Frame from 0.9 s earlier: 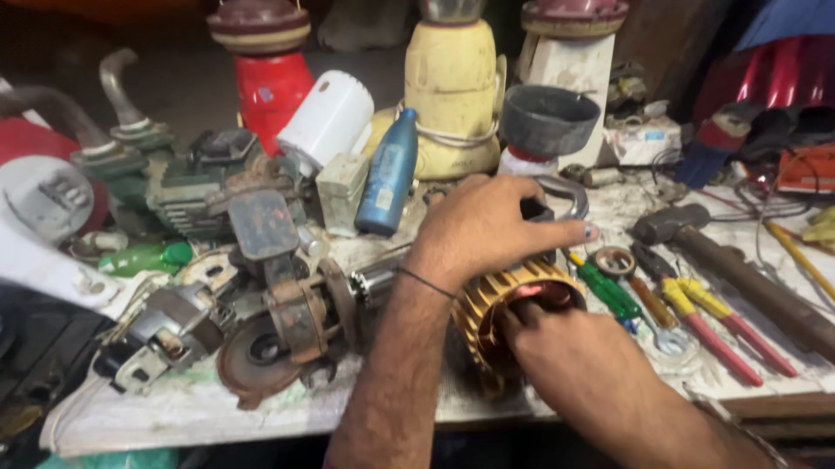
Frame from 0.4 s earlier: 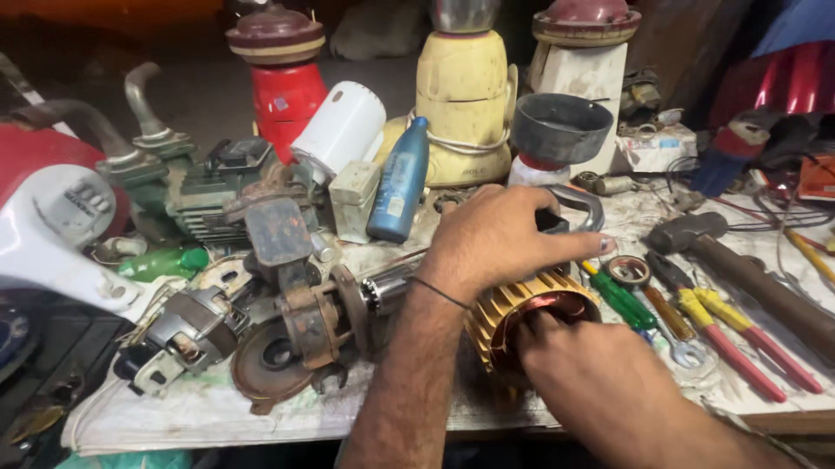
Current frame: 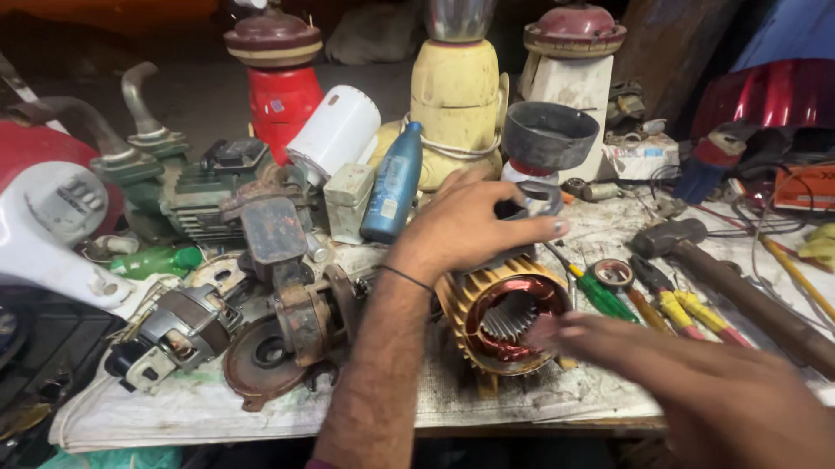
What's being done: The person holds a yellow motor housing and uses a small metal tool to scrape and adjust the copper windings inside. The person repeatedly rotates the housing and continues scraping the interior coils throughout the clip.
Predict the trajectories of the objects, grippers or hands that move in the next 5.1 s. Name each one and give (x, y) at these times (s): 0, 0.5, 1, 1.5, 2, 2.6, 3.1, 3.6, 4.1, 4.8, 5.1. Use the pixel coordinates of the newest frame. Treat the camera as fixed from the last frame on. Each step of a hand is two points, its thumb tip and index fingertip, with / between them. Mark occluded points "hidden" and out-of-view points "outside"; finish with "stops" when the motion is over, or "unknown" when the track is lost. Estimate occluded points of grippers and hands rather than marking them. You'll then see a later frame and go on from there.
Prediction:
yellow motor housing with copper windings: (504, 293) (470, 308) (492, 316) (532, 327) (534, 324) (530, 313) (535, 312) stops
small flat rusty scraping tool: (545, 334) (565, 321) (566, 294) (619, 261) (626, 259) (710, 340) (552, 339) (554, 339) hidden hidden hidden
left hand: (562, 233)/(523, 215) (480, 245)/(454, 220) (498, 262)/(468, 226) (499, 292)/(480, 261) (510, 353)/(454, 251) (496, 325)/(449, 255) (505, 326)/(450, 248) stops
right hand: (629, 406)/(557, 325) (600, 345)/(576, 318) (558, 349)/(565, 275) (615, 323)/(626, 255) (619, 315)/(636, 255) (724, 365)/(733, 296) (560, 371)/(555, 326) (569, 363)/(564, 343) (583, 371)/(551, 334) (584, 384)/(546, 346) (581, 384)/(561, 365)

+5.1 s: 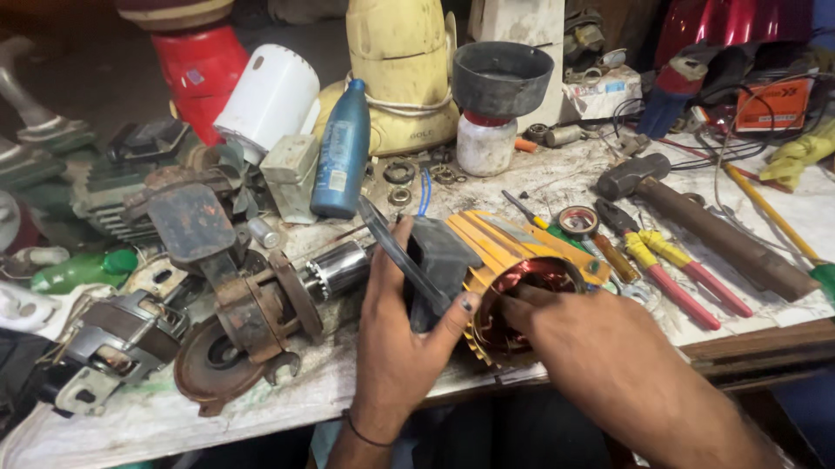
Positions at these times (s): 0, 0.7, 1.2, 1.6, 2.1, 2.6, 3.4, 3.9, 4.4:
right hand: (554, 337)/(534, 320) (549, 336)/(537, 320) (554, 336)/(537, 319) (548, 329)/(543, 319) (556, 327)/(531, 295) (526, 323)/(524, 303) (542, 346)/(530, 323) (535, 336)/(524, 317) (538, 335)/(522, 320)

